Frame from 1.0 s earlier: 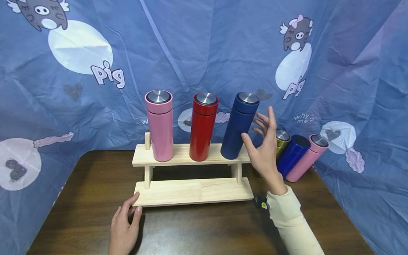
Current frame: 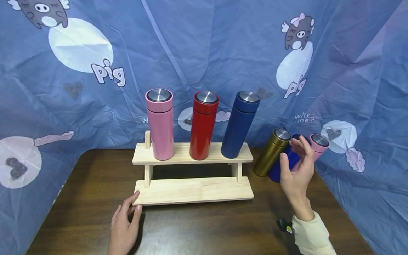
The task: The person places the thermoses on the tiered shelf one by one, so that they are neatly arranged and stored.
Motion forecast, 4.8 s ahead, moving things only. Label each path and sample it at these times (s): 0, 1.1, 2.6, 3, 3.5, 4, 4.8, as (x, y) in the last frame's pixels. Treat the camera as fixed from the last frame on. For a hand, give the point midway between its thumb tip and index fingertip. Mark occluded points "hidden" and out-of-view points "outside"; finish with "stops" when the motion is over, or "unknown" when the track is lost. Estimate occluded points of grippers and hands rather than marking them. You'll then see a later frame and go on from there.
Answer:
pink thermos: (315, 151) (315, 151) (308, 158) (309, 158) (311, 163) (313, 164) (294, 161)
right hand: (286, 144) (308, 149) (307, 151) (308, 152) (312, 157) (314, 161) (300, 156)

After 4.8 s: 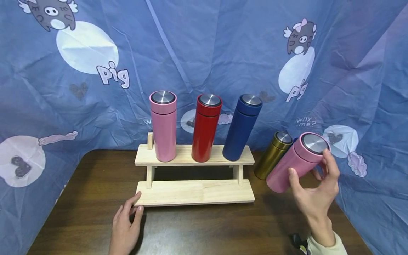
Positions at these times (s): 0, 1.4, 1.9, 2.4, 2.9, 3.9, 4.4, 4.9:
pink thermos: (297, 162) (213, 165) (190, 166) (177, 171) (175, 172) (167, 172) stops
right hand: (301, 159) (218, 158) (195, 158) (183, 165) (179, 166) (170, 165) (176, 166) (194, 168)

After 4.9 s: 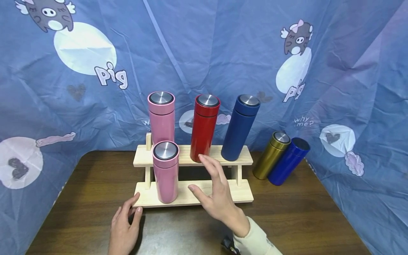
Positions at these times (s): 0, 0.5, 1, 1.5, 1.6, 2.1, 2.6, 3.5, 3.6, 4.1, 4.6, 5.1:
glossy blue thermos with black lid: (289, 161) (289, 161) (289, 161) (289, 161) (289, 161) (289, 161) (289, 161) (289, 162) (288, 162) (289, 162) (295, 161) (304, 159)
right hand: (193, 168) (220, 163) (244, 153) (266, 142) (271, 142) (294, 140) (297, 142) (291, 147) (291, 147) (291, 148) (299, 147) (311, 145)

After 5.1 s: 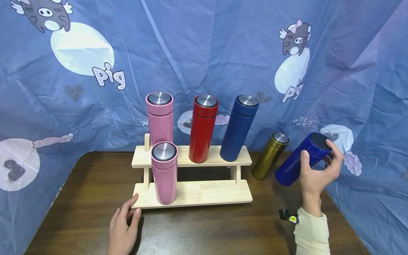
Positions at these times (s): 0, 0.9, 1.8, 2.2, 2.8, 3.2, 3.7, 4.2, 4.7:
glossy blue thermos with black lid: (302, 159) (273, 164) (234, 170) (217, 172) (206, 174) stops
right hand: (310, 145) (278, 149) (237, 157) (219, 159) (208, 162) (205, 164) (204, 160) (206, 159) (225, 151)

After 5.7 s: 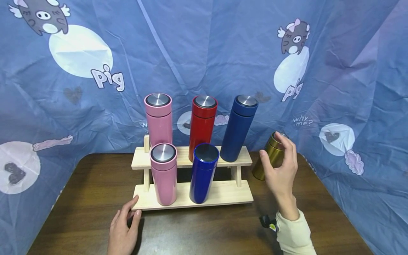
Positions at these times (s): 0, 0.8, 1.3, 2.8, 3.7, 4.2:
gold thermos: (270, 156) (270, 156) (269, 156) (274, 158) (257, 170) (244, 174)
right hand: (263, 141) (273, 141) (270, 143) (277, 145) (260, 157) (247, 162)

